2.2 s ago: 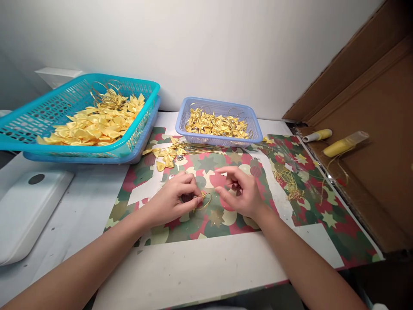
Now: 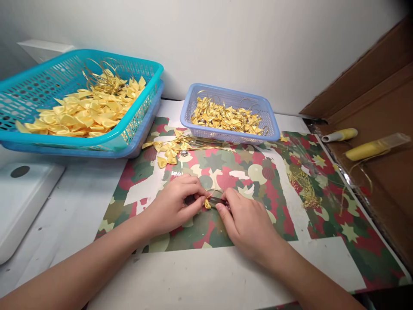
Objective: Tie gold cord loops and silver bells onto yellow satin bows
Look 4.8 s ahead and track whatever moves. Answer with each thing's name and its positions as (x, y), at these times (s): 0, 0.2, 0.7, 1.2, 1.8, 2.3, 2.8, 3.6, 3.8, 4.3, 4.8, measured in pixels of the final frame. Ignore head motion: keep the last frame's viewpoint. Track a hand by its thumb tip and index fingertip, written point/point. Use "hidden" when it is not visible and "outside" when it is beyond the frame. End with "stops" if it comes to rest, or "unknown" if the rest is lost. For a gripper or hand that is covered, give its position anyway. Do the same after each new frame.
pink thread snips: (219, 201) (220, 202) (223, 200) (222, 206) (218, 209) (234, 195) (217, 199) (215, 198) (214, 198) (233, 192) (222, 200)
left hand: (204, 195)/(208, 203) (205, 196)/(208, 204) (205, 197)/(208, 204) (205, 197)/(203, 206) (206, 202)/(201, 209) (204, 195)/(202, 206) stops
right hand: (221, 204)/(225, 211) (219, 204)/(224, 210) (219, 202)/(225, 206) (221, 201)/(206, 199) (223, 199)/(214, 200) (225, 197)/(223, 195) (220, 200)/(224, 209) (218, 197)/(225, 209) (218, 196)/(225, 209) (219, 190)/(223, 192) (221, 201)/(229, 209)

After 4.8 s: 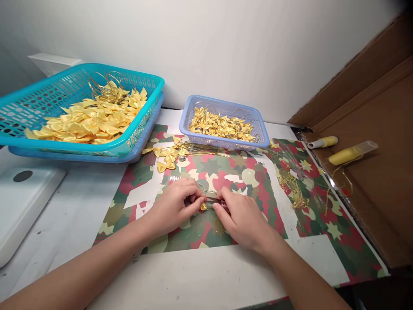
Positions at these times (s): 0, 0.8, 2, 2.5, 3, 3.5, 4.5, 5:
yellow satin bow with gold cord loop: (203, 207) (204, 207) (203, 207) (203, 207) (202, 210) (204, 207) (210, 193) (208, 196)
pink thread snips: (218, 201) (221, 199) (220, 201) (222, 197) (218, 200) (268, 171) (245, 181) (245, 181)
left hand: (204, 197)/(201, 206) (205, 197)/(201, 206) (203, 197)/(200, 207) (205, 197)/(200, 207) (203, 201)/(199, 210) (202, 197)/(204, 205) (201, 200)/(192, 196) (204, 201)/(197, 207)
right hand: (217, 203)/(225, 210) (216, 198)/(221, 205) (216, 201)/(223, 206) (215, 199)/(219, 201) (211, 202)/(201, 197) (254, 169)/(258, 179) (214, 202)/(218, 208) (215, 200)/(218, 212)

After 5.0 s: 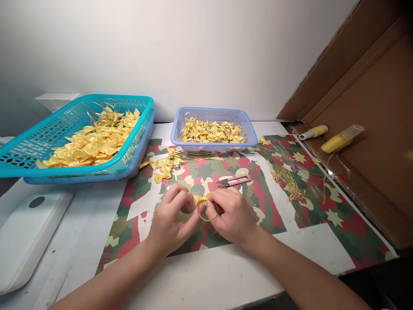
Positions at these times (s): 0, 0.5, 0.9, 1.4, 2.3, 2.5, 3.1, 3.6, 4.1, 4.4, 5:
yellow satin bow with gold cord loop: (202, 199) (205, 202) (201, 202) (202, 200) (203, 203) (202, 205) (208, 212) (201, 199) (201, 200) (201, 201) (204, 200)
left hand: (199, 205)/(191, 210) (197, 202)/(191, 217) (197, 203)/(191, 218) (195, 204)/(197, 211) (197, 204)/(198, 217) (198, 209)/(201, 212) (204, 210)/(202, 206) (197, 201)/(192, 201) (199, 202)/(196, 203) (196, 206)/(197, 206) (198, 204)/(198, 209)
right hand: (209, 202)/(214, 214) (211, 205)/(221, 214) (210, 205)/(216, 217) (209, 210)/(210, 215) (210, 208)/(219, 221) (214, 208)/(217, 219) (215, 202)/(216, 209) (211, 206)/(218, 210) (207, 203)/(206, 203) (206, 204)/(206, 204) (206, 202)/(209, 206)

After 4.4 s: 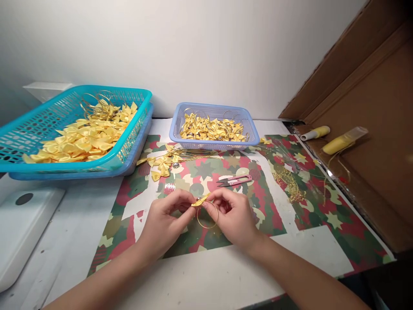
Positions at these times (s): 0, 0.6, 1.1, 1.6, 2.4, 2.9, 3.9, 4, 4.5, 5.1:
pink thread snips: (235, 181) (235, 181) (235, 181) (235, 181) (235, 181) (235, 181) (232, 179) (231, 179) (234, 174) (208, 200)
left hand: (195, 206)/(196, 206) (197, 204)/(196, 210) (196, 205)/(196, 212) (194, 209)/(189, 214) (195, 204)/(191, 219) (195, 206)/(194, 214) (193, 200)/(193, 211) (194, 200)/(195, 210) (195, 197)/(197, 205) (197, 200)/(199, 202)
right hand: (205, 204)/(206, 204) (206, 203)/(209, 206) (208, 210)/(210, 211) (211, 204)/(212, 217) (208, 206)/(211, 218) (213, 206)/(210, 213) (229, 180)/(232, 178) (229, 180)/(232, 179) (237, 174)/(236, 185) (209, 204)/(213, 213)

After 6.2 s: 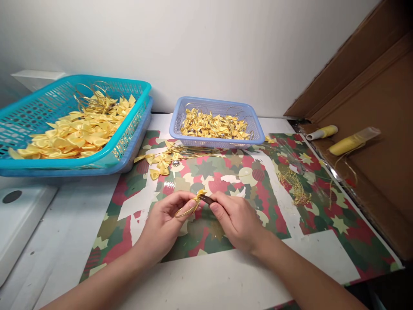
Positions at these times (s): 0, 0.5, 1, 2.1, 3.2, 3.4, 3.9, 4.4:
pink thread snips: (210, 201) (210, 201) (216, 198) (235, 180) (248, 189) (251, 184) stops
yellow satin bow: hidden hidden hidden hidden (170, 184) (172, 189) (203, 202) (201, 204)
left hand: (199, 202)/(199, 204) (200, 202)/(200, 205) (198, 200)/(198, 205) (217, 124)/(214, 128) (171, 186)/(175, 186) (174, 187)/(178, 187) (202, 206)/(200, 187) (167, 174)/(163, 158)
right hand: (212, 204)/(213, 214) (210, 205)/(212, 214) (214, 201)/(217, 209) (235, 182)/(232, 180) (225, 186)/(220, 184) (216, 194)/(211, 189) (206, 199)/(209, 193) (214, 199)/(210, 200)

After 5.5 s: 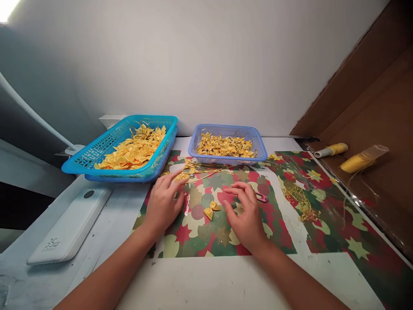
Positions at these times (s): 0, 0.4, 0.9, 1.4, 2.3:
left hand: (183, 190)/(188, 181) (176, 188)/(177, 176) (202, 202)/(200, 195) (203, 205)/(199, 202) (207, 217)/(207, 213)
right hand: (228, 201)/(224, 193) (227, 203)/(223, 199) (212, 211)/(211, 208) (217, 204)/(214, 212) (217, 210)/(213, 207)

